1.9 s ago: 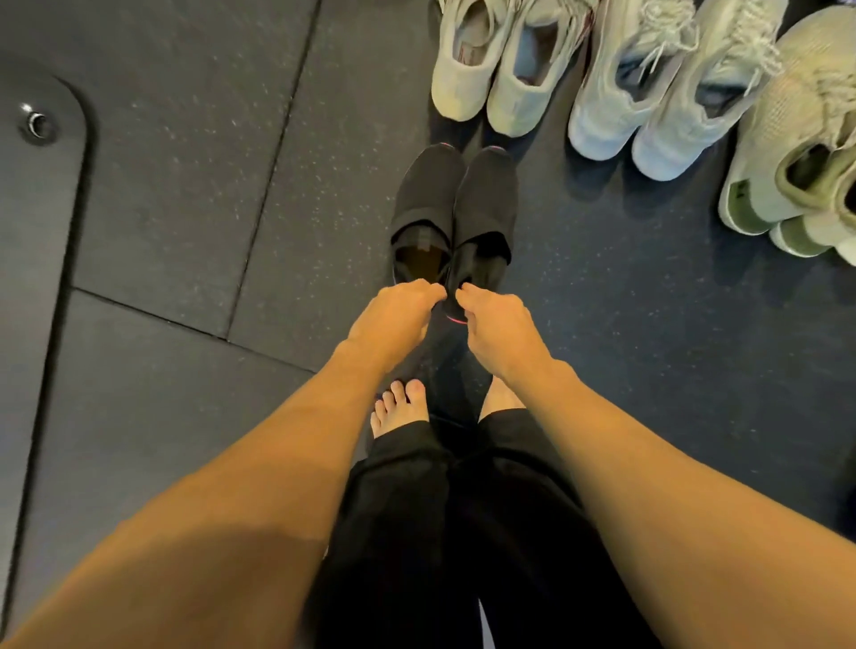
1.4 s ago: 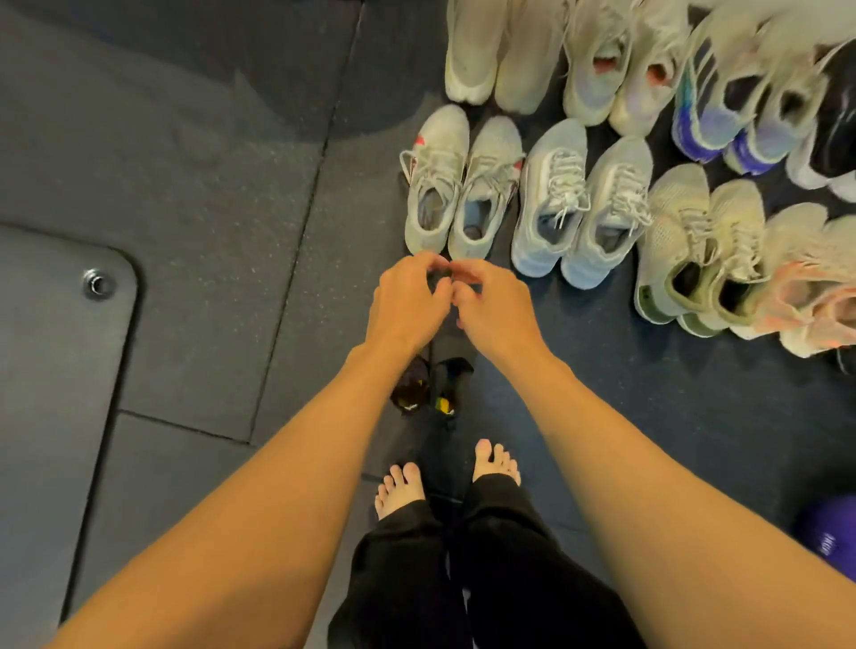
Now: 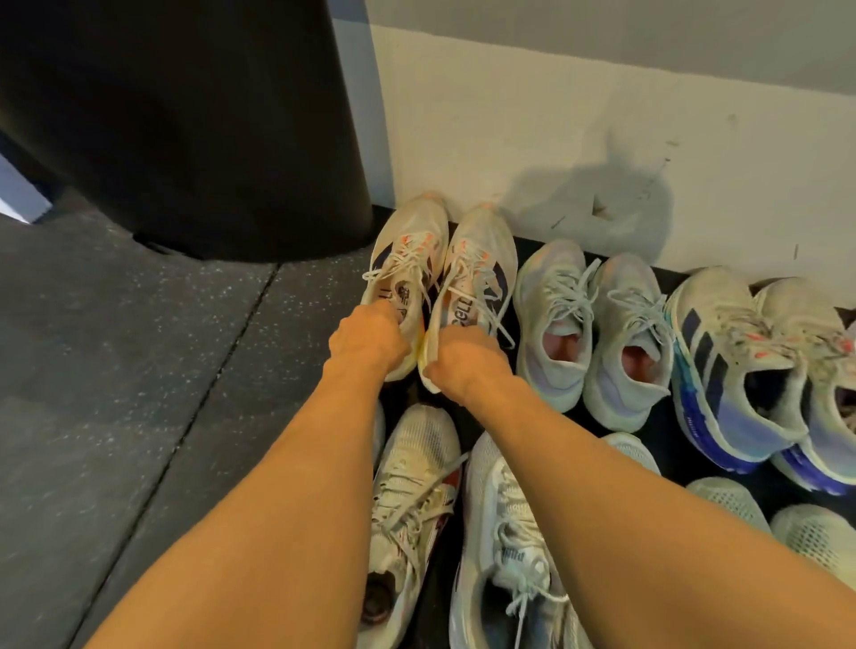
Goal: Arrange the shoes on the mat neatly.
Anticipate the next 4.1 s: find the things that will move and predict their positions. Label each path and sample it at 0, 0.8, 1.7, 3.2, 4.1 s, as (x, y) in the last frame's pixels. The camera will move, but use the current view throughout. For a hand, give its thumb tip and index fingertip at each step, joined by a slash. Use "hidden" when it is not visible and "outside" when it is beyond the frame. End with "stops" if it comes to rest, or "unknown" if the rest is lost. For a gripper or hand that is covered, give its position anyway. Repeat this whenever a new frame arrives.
cream running shoe with purple logo: (404, 272) (401, 267) (416, 288) stops
cream running shoe with purple logo: (472, 285) (471, 279) (489, 300) stops
striped sneaker with blue heel: (729, 368) (729, 368) (729, 368) (740, 357) (735, 347)
left hand: (400, 341)/(392, 326) (391, 327)/(389, 315) (601, 346)/(591, 354) (832, 461)/(810, 428) (773, 415)/(749, 398)
right hand: (434, 367)/(444, 347) (433, 348)/(438, 327) (609, 348)/(611, 328) outside (852, 466)/(834, 434)

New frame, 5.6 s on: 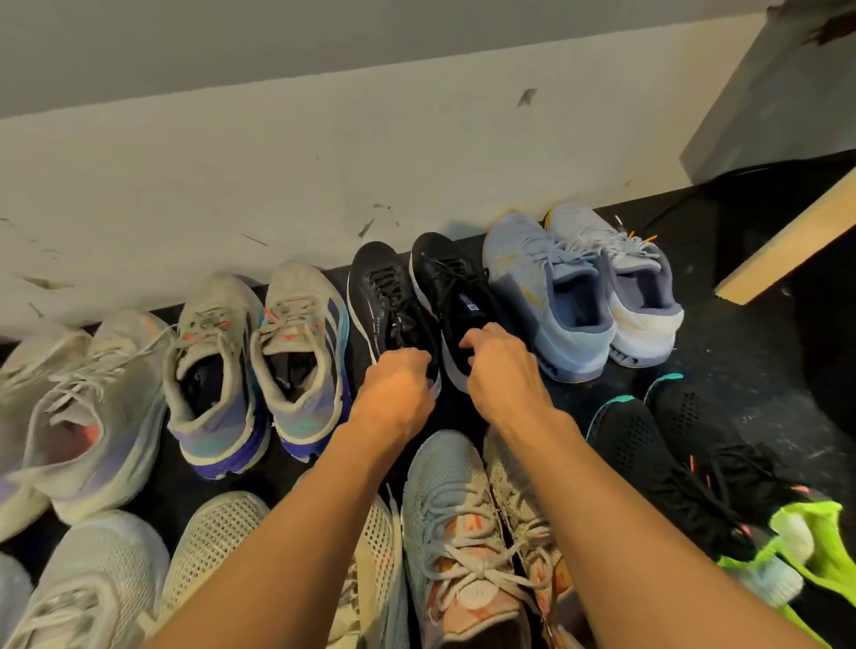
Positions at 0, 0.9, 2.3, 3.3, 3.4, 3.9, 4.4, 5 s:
light blue trainer: (546, 297) (542, 279) hidden hidden hidden hidden hidden (551, 299)
plain white sneaker: (87, 589) (87, 589) (87, 589) (87, 589) (87, 589) outside outside outside
left hand: (429, 375)/(422, 372) (576, 345)/(580, 331) outside outside outside outside outside outside
right hand: (479, 365)/(463, 344) (624, 329)/(635, 308) outside outside outside outside outside outside

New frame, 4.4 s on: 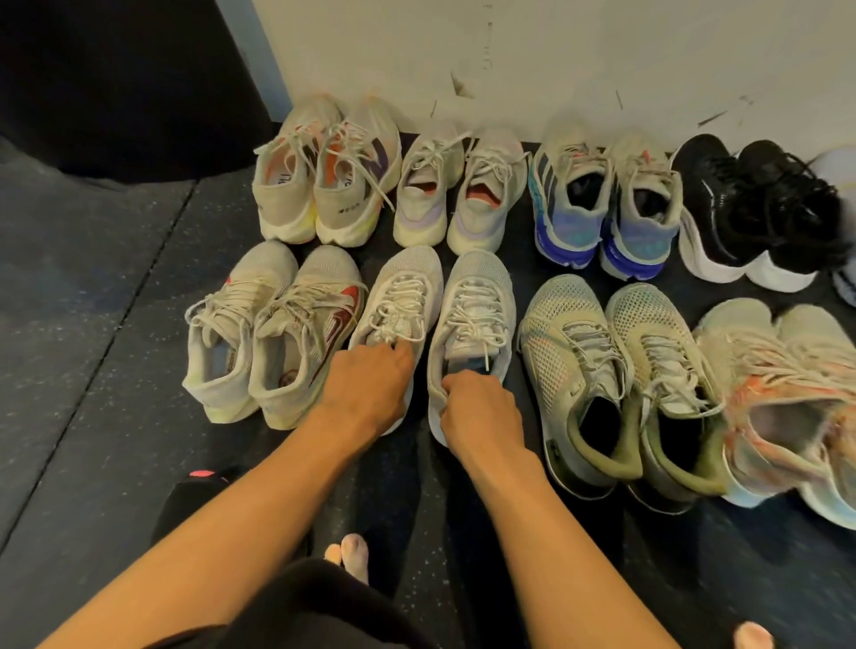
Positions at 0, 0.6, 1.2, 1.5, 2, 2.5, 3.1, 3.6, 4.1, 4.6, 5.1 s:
olive mesh sneaker: (665, 395) (665, 395) (658, 379) (652, 380) (660, 381) stops
grey and orange sneaker: (756, 399) (756, 399) (756, 399) (756, 399) (756, 399) (748, 378) (748, 388) stops
grey and orange sneaker: (827, 401) (827, 401) (827, 401) (827, 401) (827, 401) (833, 392) (848, 405) stops
left hand: (397, 371)/(397, 346) (498, 339)/(481, 318) (666, 506)/(637, 453) (619, 481)/(622, 461) (809, 490)/(785, 460) outside/(831, 444) outside outside outside outside unknown
right hand: (454, 401)/(449, 396) (516, 377)/(501, 360) (712, 509)/(700, 479) (687, 513)/(660, 466) outside/(821, 420) outside outside outside outside outside unknown

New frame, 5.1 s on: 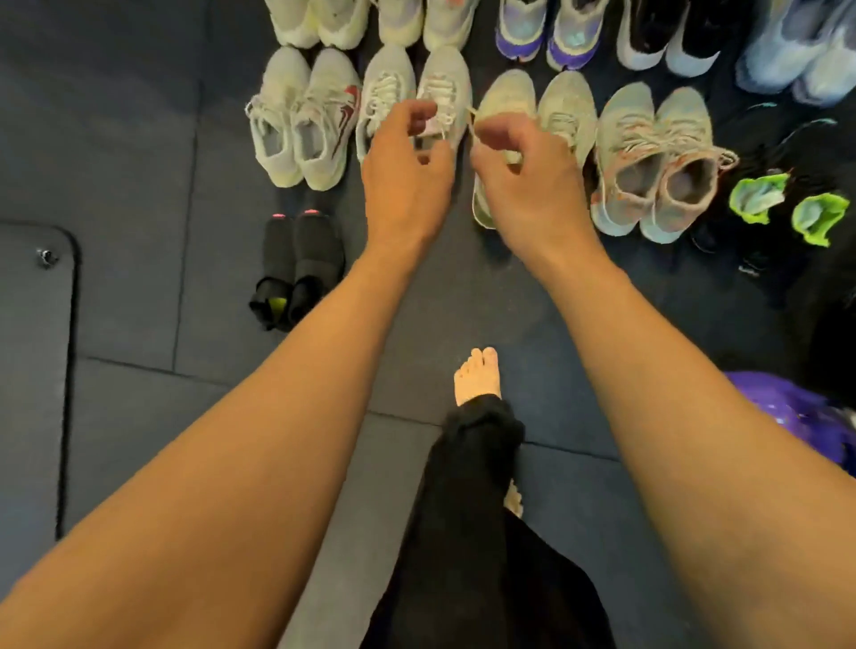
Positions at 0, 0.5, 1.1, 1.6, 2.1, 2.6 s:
black slip-on shoe: (274, 270) (274, 270) (260, 281) (267, 264) (257, 271) (211, 312)
black slip-on shoe: (317, 265) (317, 265) (300, 277) (311, 262) (301, 266) (246, 298)
left hand: (435, 143)/(433, 109) (235, 351)/(235, 325) (261, 333)/(261, 314) (265, 307)/(270, 304) (273, 302)/(267, 305) (221, 274)/(238, 275)
right hand: (478, 139)/(472, 124) (256, 374)/(254, 344) (271, 338)/(278, 312) (289, 309)/(290, 302) (285, 300)/(287, 288) (251, 317)/(241, 305)

